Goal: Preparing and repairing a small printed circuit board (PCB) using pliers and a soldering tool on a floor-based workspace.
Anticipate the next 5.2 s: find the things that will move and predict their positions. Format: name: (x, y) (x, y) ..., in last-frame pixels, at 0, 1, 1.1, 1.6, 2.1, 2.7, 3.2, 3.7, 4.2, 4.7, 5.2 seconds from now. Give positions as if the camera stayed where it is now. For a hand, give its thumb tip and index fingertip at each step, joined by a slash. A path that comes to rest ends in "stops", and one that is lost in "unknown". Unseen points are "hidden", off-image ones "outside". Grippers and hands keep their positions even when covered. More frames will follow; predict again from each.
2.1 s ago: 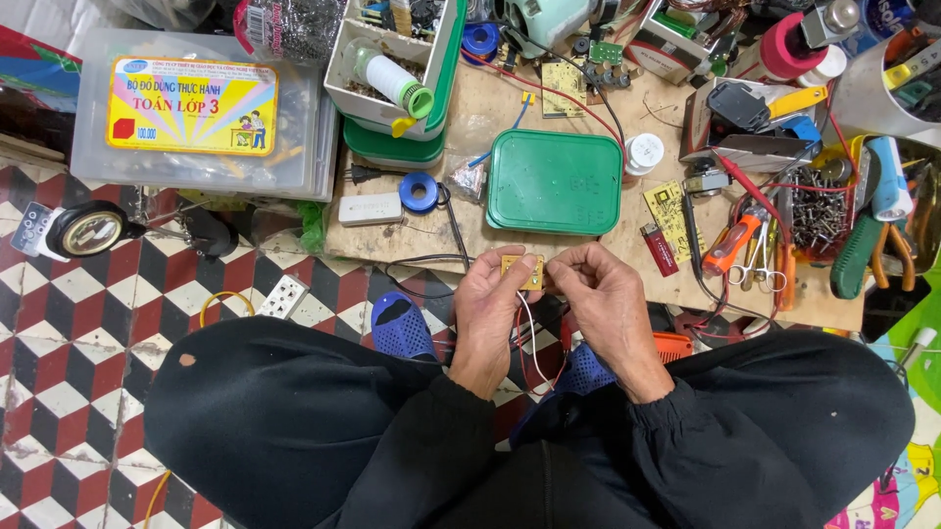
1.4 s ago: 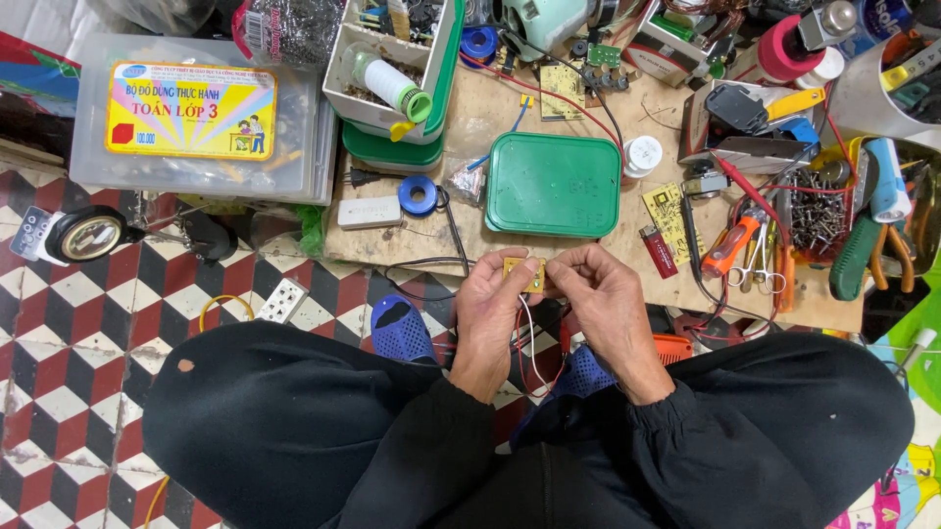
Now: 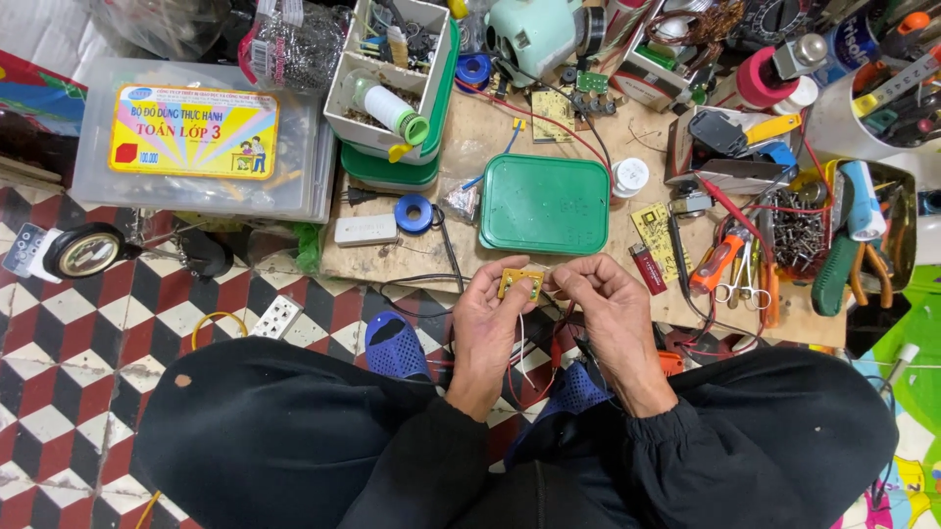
small circuit board with red and white leads: (520, 285) (529, 281) (539, 281) (652, 308) (676, 332) (613, 304) (563, 262) (553, 269) (551, 273) (553, 278) (555, 279)
left hand: (530, 283)/(522, 258) (536, 283)/(527, 250) (546, 284)/(536, 247) (660, 315)/(631, 269) (680, 343)/(675, 315) (615, 342)/(604, 303) (547, 276)/(551, 249) (530, 265)/(536, 244) (533, 264)/(538, 246) (536, 264)/(541, 251) (534, 269)/(542, 257)
right hand: (555, 273)/(555, 275) (571, 270)/(568, 274) (582, 273)/(578, 278) (714, 325)/(708, 322) (729, 351)/(719, 344) (663, 342)/(650, 330) (601, 274)/(593, 272) (600, 254)/(594, 255) (582, 265)/(581, 264) stops

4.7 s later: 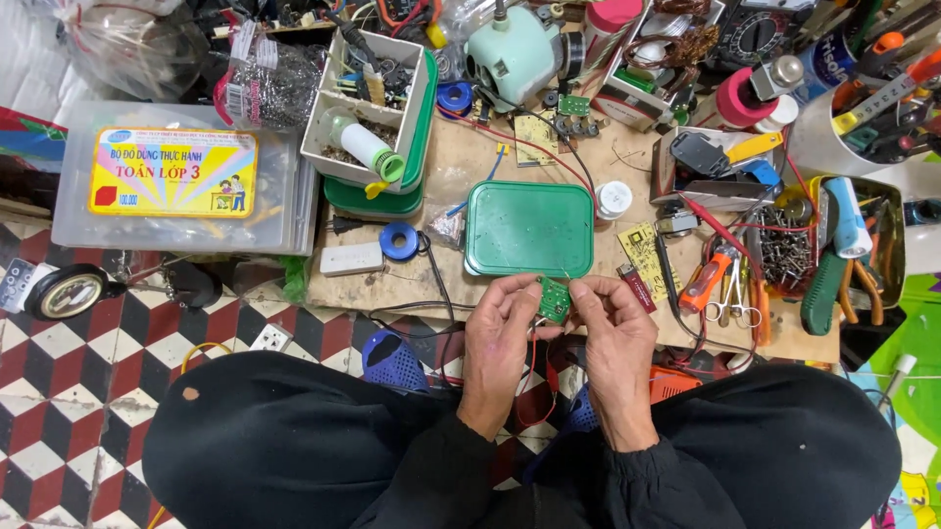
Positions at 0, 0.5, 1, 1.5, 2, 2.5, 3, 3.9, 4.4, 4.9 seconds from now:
small circuit board with red and white leads: (554, 301) (556, 303) (560, 305) (537, 304) (541, 298) (536, 301) stops
left hand: (536, 289)/(541, 275) (535, 294)/(542, 281) (534, 298)/(539, 291) (508, 285)/(523, 288) (533, 298)/(531, 277) (533, 294)/(531, 270) (534, 296)/(527, 273) (533, 298)/(528, 279) (527, 292)/(529, 280) (520, 286)/(524, 280)
right hand: (574, 287)/(575, 285) (578, 281)/(579, 284) (577, 277)/(579, 280) (554, 276)/(556, 279) (560, 281)/(560, 284) (549, 291)/(553, 292) stops

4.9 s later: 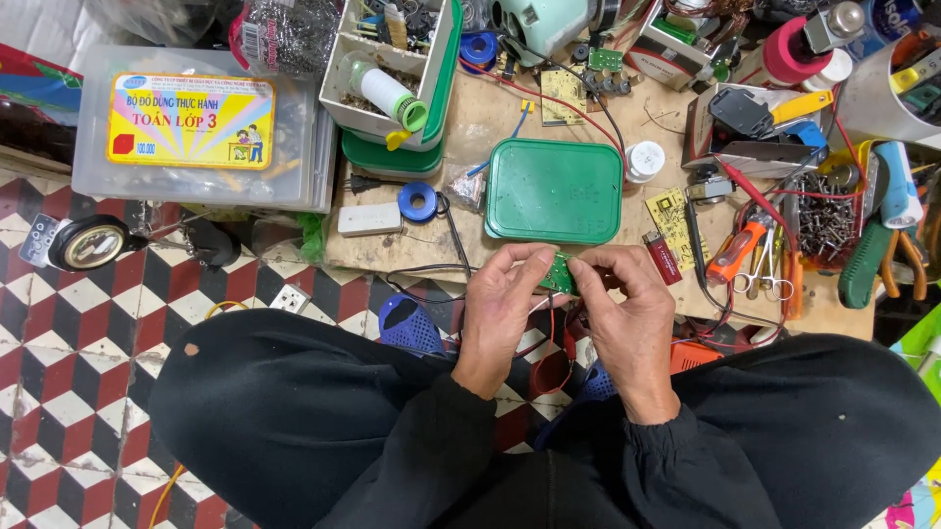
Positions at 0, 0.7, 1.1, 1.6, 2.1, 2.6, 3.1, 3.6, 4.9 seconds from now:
small circuit board with red and white leads: (556, 272) (555, 271) (553, 276) (555, 274) (557, 273) (558, 274) (565, 274) (583, 274) (544, 247)
left hand: (546, 253)/(549, 247) (540, 255)/(546, 249) (546, 259)/(544, 253) (546, 254)/(544, 251) (546, 253)/(543, 250) (549, 256)/(546, 252) (553, 257)/(549, 251) (569, 256)/(566, 250) (524, 234)/(526, 229)
right hand: (571, 264)/(576, 262) (572, 263)/(579, 261) (568, 268)/(573, 265) (577, 264)/(574, 264) (575, 268)/(575, 263) (576, 269)/(578, 262) (584, 266)/(584, 263) (600, 267)/(598, 263) outside

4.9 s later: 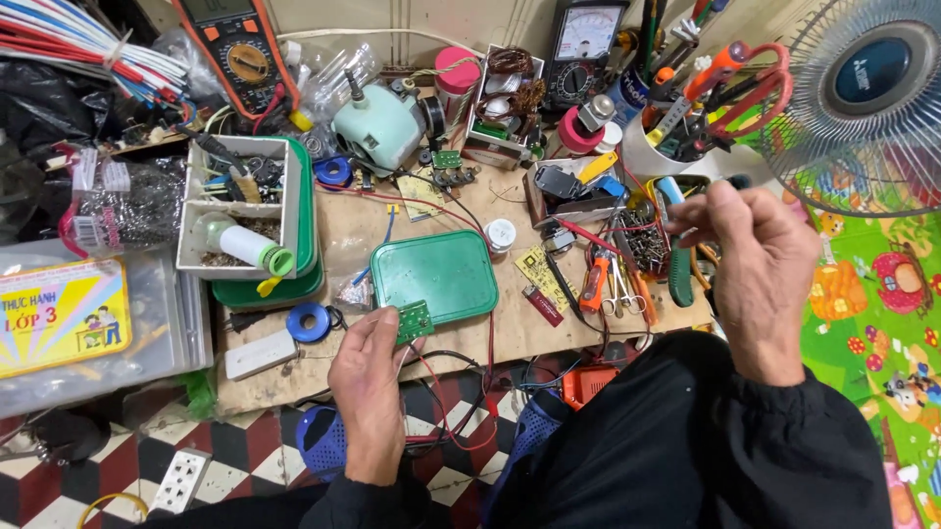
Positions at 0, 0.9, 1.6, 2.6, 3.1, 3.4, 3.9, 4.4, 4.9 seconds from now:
right hand: (721, 187)/(693, 211) (421, 311)/(417, 310) (430, 307)/(426, 312) (429, 305)/(429, 310) (429, 304)/(429, 311) (427, 305)/(429, 310) (426, 308)/(426, 311) stops

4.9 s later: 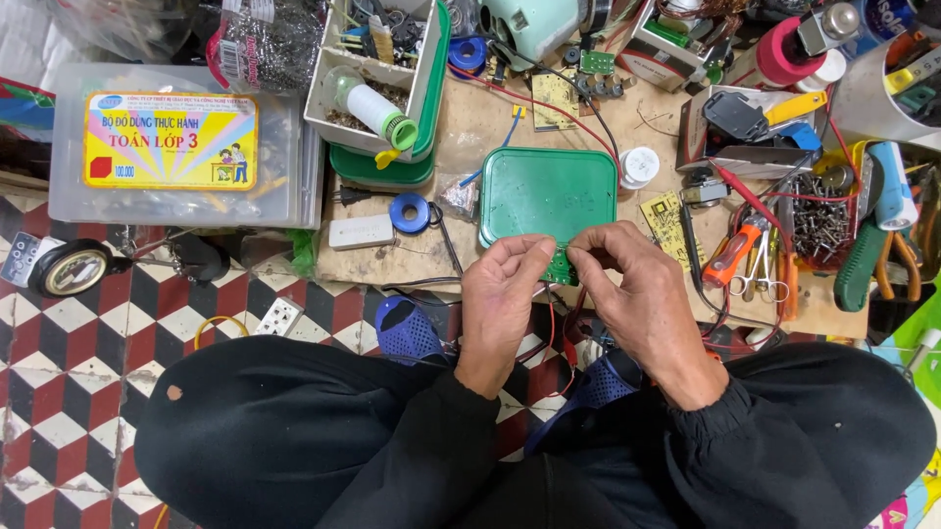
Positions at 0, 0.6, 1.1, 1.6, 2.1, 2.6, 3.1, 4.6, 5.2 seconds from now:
small circuit board with red and white leads: (557, 266) (557, 267) (557, 268) (557, 267) (548, 245) (544, 231) stops
short thin bare wire: hidden hidden hidden hidden (571, 216) (603, 205) (619, 204) (599, 210) hidden
left hand: (546, 244)/(545, 241) (546, 247)/(545, 242) (548, 246)/(544, 243) (548, 246)/(545, 241) (534, 230)/(531, 226) (535, 140)/(523, 124) (611, 235)/(619, 199) (600, 223)/(593, 220) (564, 243)/(559, 235)
right hand: (577, 252)/(572, 254) (574, 253)/(573, 255) (576, 254)/(575, 256) (575, 252)/(574, 257) (599, 235)/(596, 235) (624, 221)/(622, 222) (629, 217)/(625, 221) (616, 220)/(613, 224) (813, 272)/(822, 232)

